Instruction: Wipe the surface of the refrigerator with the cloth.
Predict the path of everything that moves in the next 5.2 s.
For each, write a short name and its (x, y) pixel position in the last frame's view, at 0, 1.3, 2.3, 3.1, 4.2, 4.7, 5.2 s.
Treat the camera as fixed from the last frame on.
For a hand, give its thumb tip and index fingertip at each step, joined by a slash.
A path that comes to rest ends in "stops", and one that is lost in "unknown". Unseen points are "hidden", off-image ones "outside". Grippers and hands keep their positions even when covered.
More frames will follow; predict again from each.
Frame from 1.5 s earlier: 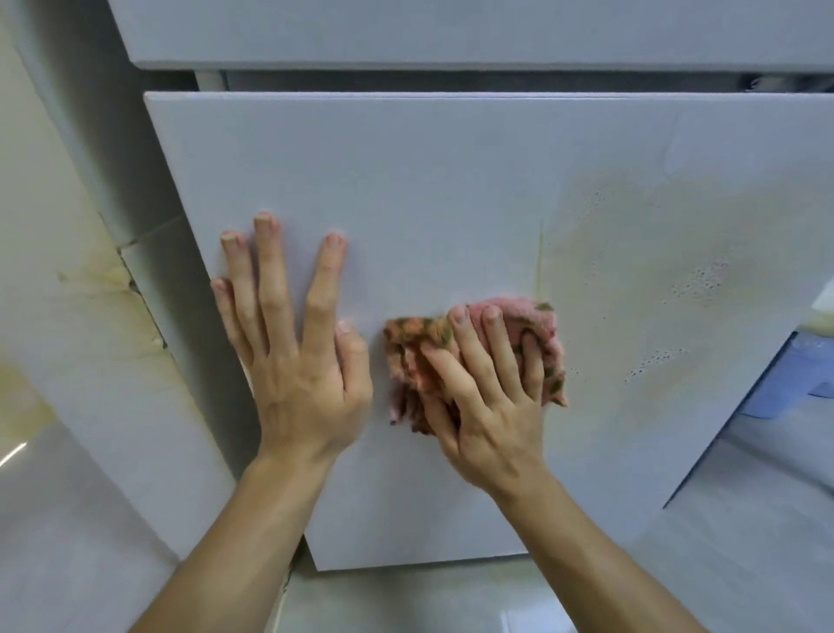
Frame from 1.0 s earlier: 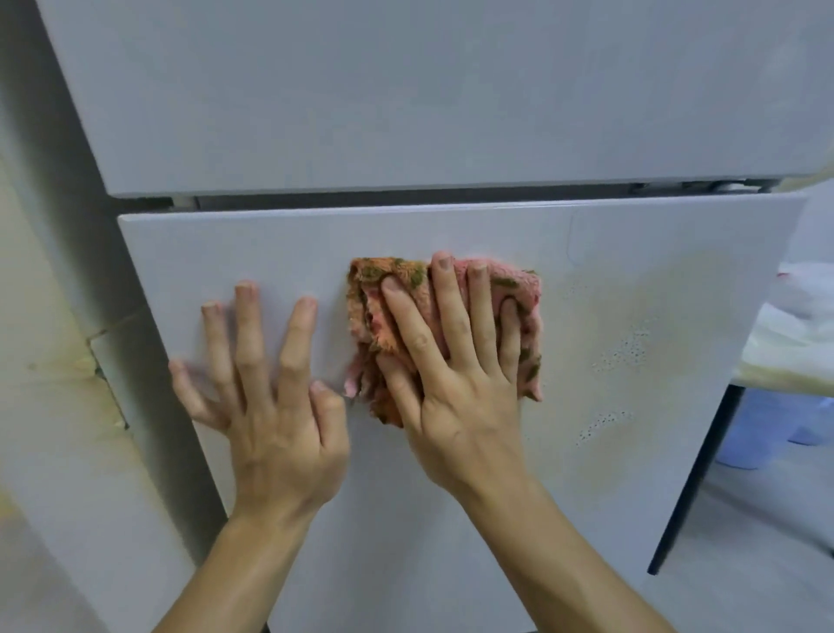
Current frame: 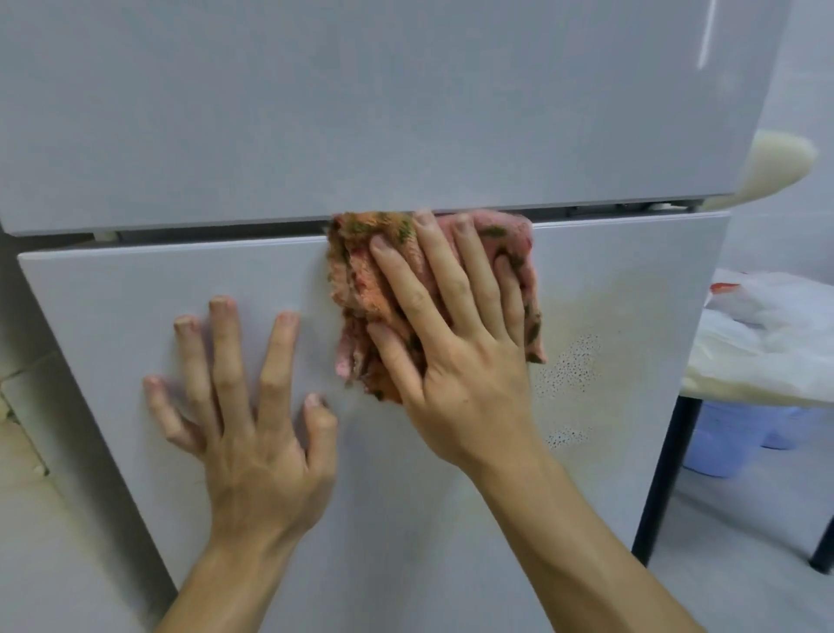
pink patterned cloth: (435, 298) (536, 455) (583, 407) (616, 400) (650, 317) (633, 416) (660, 295)
left hand: (306, 390)/(276, 316) (382, 395)/(344, 311) (450, 397)/(446, 310) (450, 395)/(451, 306) (450, 396)/(463, 304) stops
right hand: (391, 310)/(400, 238) (492, 462)/(504, 406) (538, 404)/(562, 344) (576, 404)/(603, 345) (605, 327)/(648, 264) (594, 417)/(634, 363) (624, 299)/(661, 247)

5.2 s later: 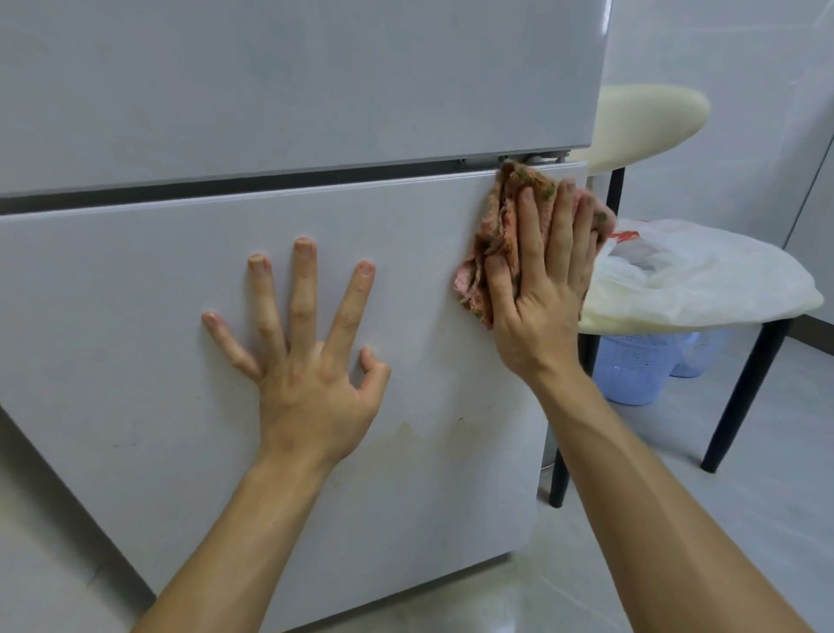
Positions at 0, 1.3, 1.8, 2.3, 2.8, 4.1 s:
pink patterned cloth: (534, 240) (481, 452) (498, 409) (534, 324) (446, 427) (351, 479)
left hand: (359, 347)/(355, 259) (359, 345)/(355, 257) (360, 351)/(365, 271) (363, 353)/(368, 276) (325, 354)/(325, 282) (224, 416)/(195, 354)
right hand: (503, 246)/(535, 196) (449, 453)/(480, 407) (476, 411)/(510, 372) (519, 325)/(557, 290) (408, 431)/(422, 383) (321, 496)/(300, 459)

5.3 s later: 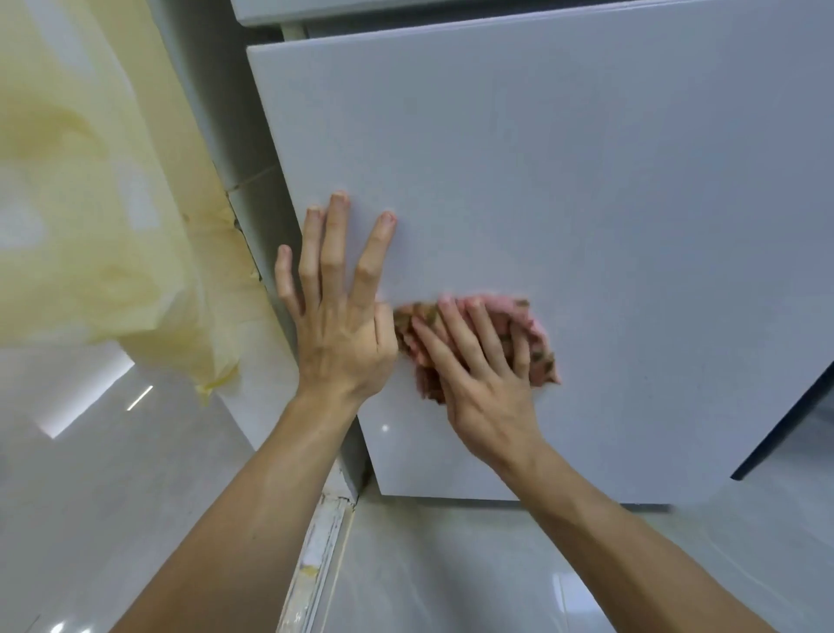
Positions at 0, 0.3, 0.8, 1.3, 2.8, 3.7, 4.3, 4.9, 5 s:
pink patterned cloth: (476, 346) (449, 235) (445, 349) (424, 293) (559, 270) (588, 278) (610, 256) (601, 337) (622, 276)
left hand: (365, 300)/(373, 207) (356, 286)/(336, 202) (343, 288)/(335, 208) (325, 275)/(308, 213) (442, 328)/(425, 264) (445, 328)/(428, 266) (466, 330)/(451, 263) (465, 327)/(452, 264) (465, 328)/(460, 264)
right hand: (458, 353)/(431, 306) (416, 240)/(410, 179) (422, 357)/(404, 309) (393, 308)/(388, 257) (531, 279)/(544, 223) (548, 290)/(570, 234) (570, 270)/(593, 207) (564, 346)/(574, 296) (581, 288)/(603, 228)

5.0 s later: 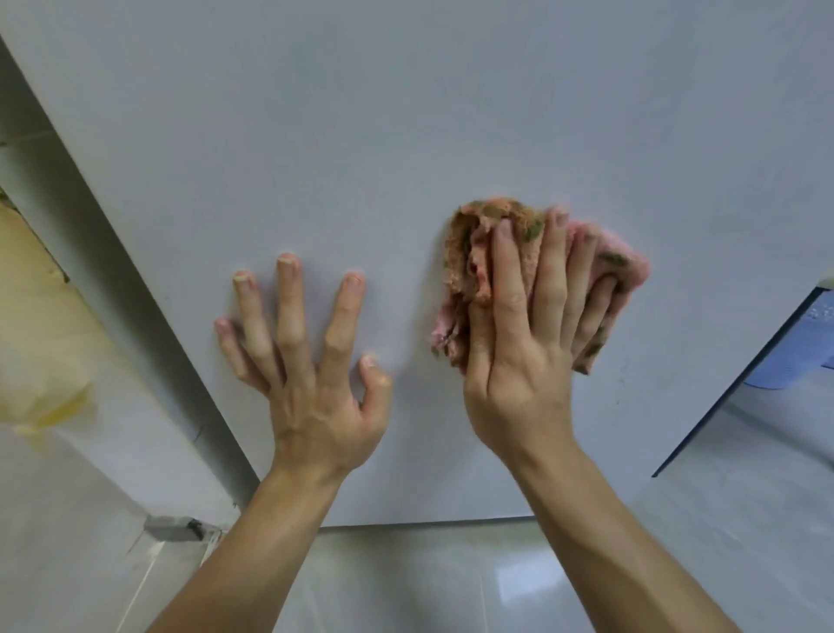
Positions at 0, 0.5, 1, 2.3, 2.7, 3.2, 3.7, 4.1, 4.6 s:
pink patterned cloth: (536, 285) (533, 406) (600, 374) (743, 313) (719, 370) (800, 236) (695, 395) (677, 333) (644, 353)
left hand: (362, 344)/(347, 266) (376, 346)/(371, 270) (452, 359)/(459, 288) (517, 356)/(543, 270) (532, 354)/(569, 258) (533, 353)/(561, 255) (538, 353)/(567, 257) (536, 352)/(565, 258) (532, 355)/(558, 268)
right hand: (491, 298)/(513, 226) (502, 407)/(500, 366) (561, 379)/(582, 330) (698, 309)/(729, 241) (688, 372)/(739, 323) (785, 257)/outside (669, 393)/(757, 365) (628, 335)/(675, 277) (593, 359)/(631, 303)

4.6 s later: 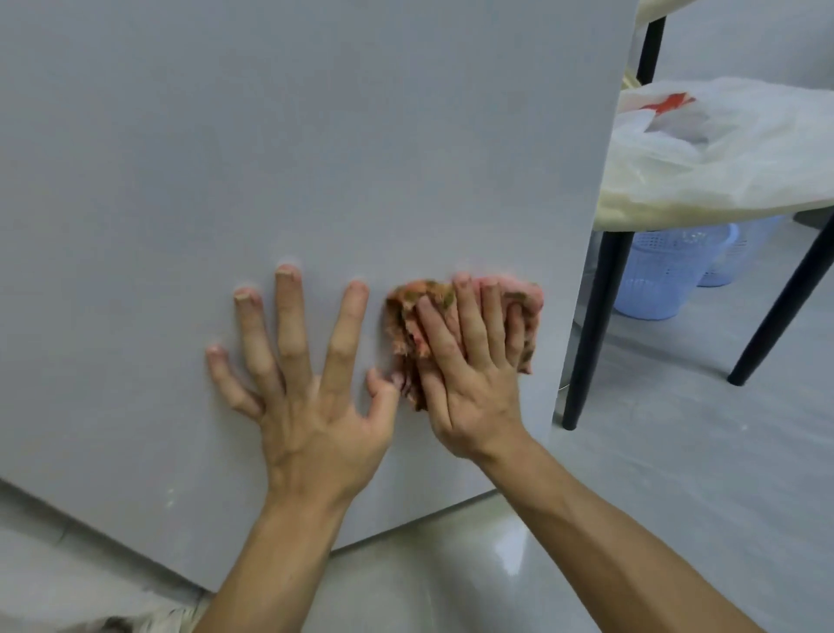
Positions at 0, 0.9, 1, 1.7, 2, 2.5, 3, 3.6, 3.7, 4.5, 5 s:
pink patterned cloth: (463, 335) (352, 321) (331, 266) (296, 364) (205, 267) (266, 426) (122, 386) outside outside (4, 427) (129, 392)
left hand: (366, 363)/(346, 278) (265, 382)/(211, 305) (258, 382)/(203, 304) (185, 388)/(135, 316) (131, 396)/(77, 324) (125, 398)/(71, 331) (4, 415)/outside outside outside outside/(117, 405) (70, 364)/(185, 334)
right hand: (427, 351)/(433, 293) (317, 326)/(318, 256) (296, 290)/(304, 211) (270, 369)/(237, 315) (160, 280)/(149, 203) (244, 444)/(181, 408) (96, 404)/(43, 344) outside outside (12, 450)/(6, 291) (169, 394)/(185, 370)

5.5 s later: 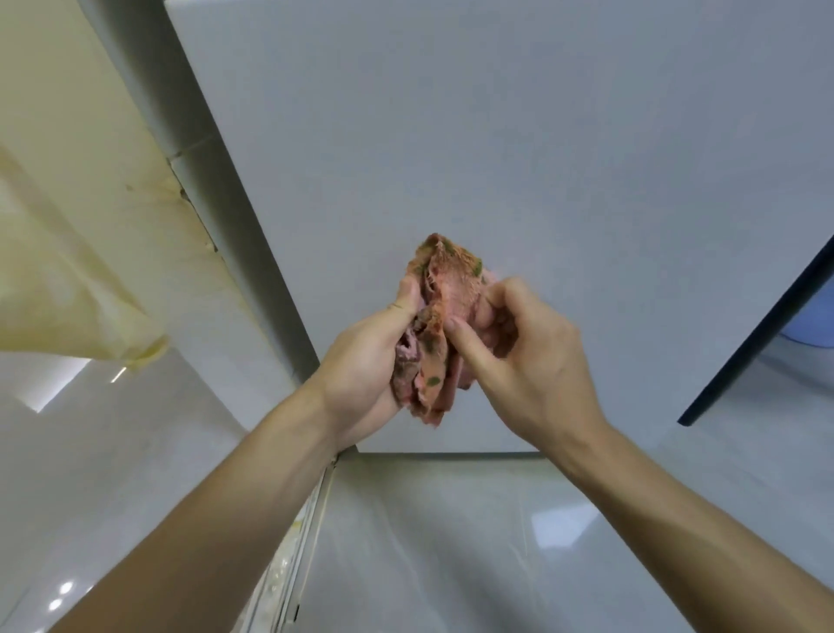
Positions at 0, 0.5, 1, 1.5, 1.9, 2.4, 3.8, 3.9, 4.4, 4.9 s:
pink patterned cloth: (440, 324) (456, 371) (444, 399) (449, 386) (465, 371) (461, 394) (416, 356) (414, 352) (444, 339) (428, 333)
left hand: (413, 281)/(473, 304) (432, 309)/(469, 336) (454, 330)/(460, 347) (417, 377)/(446, 361) (391, 380)/(407, 385) (456, 339)/(462, 374) (360, 266)/(408, 271) (356, 264)/(401, 263) (356, 307)/(365, 319) (324, 288)/(320, 278)
right hand: (448, 321)/(483, 328) (442, 336)/(460, 358) (458, 327)/(462, 357) (467, 361)/(460, 346) (516, 309)/(499, 316) (495, 313)/(509, 332) (504, 357)/(500, 332) (513, 352)/(499, 319) (539, 265)/(561, 226) (553, 282)/(567, 281)

